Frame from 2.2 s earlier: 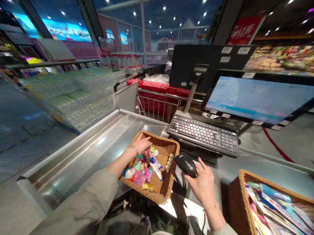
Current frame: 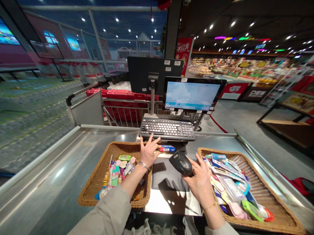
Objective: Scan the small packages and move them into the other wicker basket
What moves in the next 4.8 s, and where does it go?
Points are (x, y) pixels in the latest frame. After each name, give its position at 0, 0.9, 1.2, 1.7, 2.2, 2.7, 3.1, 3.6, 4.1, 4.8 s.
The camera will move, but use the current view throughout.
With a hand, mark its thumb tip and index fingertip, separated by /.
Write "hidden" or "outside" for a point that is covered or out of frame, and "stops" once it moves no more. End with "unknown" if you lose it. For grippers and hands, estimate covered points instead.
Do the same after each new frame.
black handheld barcode scanner: (181, 163) (195, 163) (202, 165) (220, 171) (244, 181) (271, 193) (296, 206) outside (292, 203) (215, 168)
blue and red slim package: (167, 149) (174, 149) (179, 151) (190, 154) (204, 158) (217, 162) (229, 169) (252, 180) (242, 188) (242, 188)
left hand: (161, 149)/(161, 149) (169, 150)/(169, 149) (174, 151)/(173, 150) (187, 154)/(186, 152) (200, 158)/(199, 155) (213, 161)/(212, 158) (225, 165)/(226, 163) (248, 175)/(252, 173) (228, 172)/(234, 163) (183, 162)/(183, 149)
right hand: (185, 173)/(183, 168) (196, 172)/(196, 165) (202, 174)/(203, 167) (219, 180)/(223, 174) (240, 190)/(244, 187) (266, 202)/(269, 201) (289, 214)/(296, 213) (313, 229)/outside (287, 211)/(290, 212) (213, 176)/(216, 172)

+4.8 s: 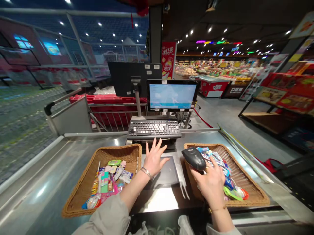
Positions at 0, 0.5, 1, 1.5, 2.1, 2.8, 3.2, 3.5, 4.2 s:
black handheld barcode scanner: (194, 159) (165, 159) (152, 161) (150, 162) (152, 161) (152, 162) (153, 162) (154, 162) (158, 162)
light green package with teal end: (104, 182) (104, 182) (104, 182) (104, 182) (104, 182) (108, 173) (113, 176) (115, 178) (116, 175)
left hand: (168, 158)/(167, 147) (141, 165)/(140, 153) (114, 173)/(114, 163) (107, 181)/(108, 169) (108, 182)/(108, 172) (107, 168)/(107, 167) (109, 177)/(110, 173) (112, 183)/(113, 177) (114, 180)/(114, 175)
right hand: (193, 167)/(196, 163) (166, 167)/(167, 163) (152, 169)/(154, 166) (150, 167)/(153, 166) (152, 167)/(155, 165) (153, 168)/(155, 166) (154, 169)/(156, 166) (154, 169)/(157, 166) (158, 169)/(160, 167)

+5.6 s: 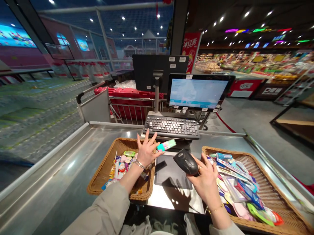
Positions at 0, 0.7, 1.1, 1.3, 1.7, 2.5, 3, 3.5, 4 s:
black handheld barcode scanner: (186, 163) (189, 164) (196, 165) (204, 166) (216, 167) (251, 179) (283, 192) (300, 200) (283, 187)
light green package with teal end: (166, 146) (170, 144) (174, 144) (179, 143) (187, 143) (206, 150) (218, 155) (233, 159) (239, 165)
left hand: (160, 149)/(160, 144) (163, 149)/(164, 143) (169, 148)/(169, 142) (174, 147)/(173, 141) (182, 147)/(182, 141) (204, 155)/(204, 147) (218, 158)/(219, 151) (235, 159)/(237, 151) (229, 156)/(227, 144)
right hand: (189, 172)/(187, 166) (192, 175)/(189, 168) (197, 174)/(197, 169) (203, 175)/(205, 167) (215, 177)/(218, 171) (243, 186)/(247, 185) (274, 197)/(277, 200) (291, 204)/(294, 208) (275, 193)/(277, 196)

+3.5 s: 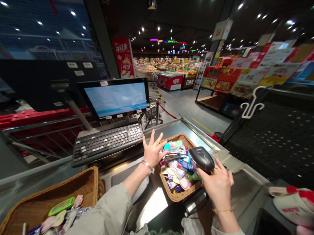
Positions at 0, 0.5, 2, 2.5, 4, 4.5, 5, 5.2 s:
black handheld barcode scanner: (202, 159) (194, 156) (107, 181) (104, 184) (109, 180) stops
long pink and purple stick package: hidden hidden hidden hidden hidden hidden (63, 224) (53, 228)
small pink box: hidden hidden hidden hidden (88, 219) (86, 219) (87, 207) (87, 207)
left hand: (167, 150)/(167, 142) (163, 149)/(160, 139) (66, 223)/(62, 207) outside/(48, 223) (72, 231)/(73, 223) (68, 232)/(66, 227) (46, 228)/(51, 225) (33, 234)/(35, 234)
right hand: (199, 166)/(202, 167) (191, 164)/(194, 163) (104, 192)/(112, 186) (101, 194)/(109, 189) (105, 189)/(113, 185) (105, 190)/(113, 185) stops

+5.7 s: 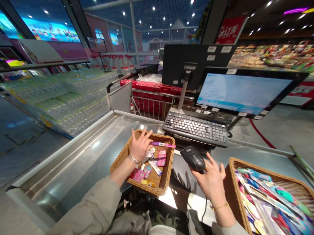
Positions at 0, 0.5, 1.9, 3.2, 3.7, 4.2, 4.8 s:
black handheld barcode scanner: (193, 159) (201, 163) (212, 171) (250, 185) (285, 204) outside outside
long pink and purple stick package: (162, 144) (177, 145) (192, 148) (209, 154) (223, 161) (244, 175) (274, 199)
left hand: (153, 144)/(153, 143) (168, 144)/(167, 142) (184, 146)/(183, 145) (204, 151)/(202, 148) (222, 159)/(220, 156) (249, 172)/(246, 168) (280, 191)/(278, 188)
right hand: (192, 167)/(193, 167) (201, 171)/(201, 170) (214, 182)/(212, 178) (245, 193)/(249, 191) (277, 213)/(280, 212) outside outside

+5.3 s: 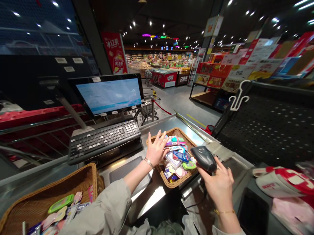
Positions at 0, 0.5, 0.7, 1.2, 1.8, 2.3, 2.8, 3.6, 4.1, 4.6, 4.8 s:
black handheld barcode scanner: (204, 159) (176, 153) (163, 154) (130, 165) (113, 177) (112, 177) (113, 178) (116, 180) (109, 183) (109, 182) (110, 180)
small pink box: (91, 194) (91, 194) (91, 194) (91, 194) (91, 194) (91, 194) (91, 194) (87, 208) (77, 214) (66, 210) (61, 205)
left hand: (169, 149)/(170, 138) (142, 156)/(141, 145) (129, 164)/(127, 152) (96, 195)/(93, 182) (69, 221)/(67, 207) (76, 215)/(81, 196) (90, 196)/(98, 188) (89, 199)/(94, 196) (78, 205)/(85, 201) (64, 212)/(70, 197) (61, 212)/(63, 195)
right hand: (198, 166)/(202, 165) (171, 162)/(176, 160) (158, 164)/(164, 159) (129, 176)/(134, 169) (111, 188)/(117, 181) (111, 187)/(116, 181) (111, 188)/(116, 182) (113, 191)/(119, 185) (106, 193)/(113, 188) (109, 193)/(113, 188) (111, 191)/(114, 186)

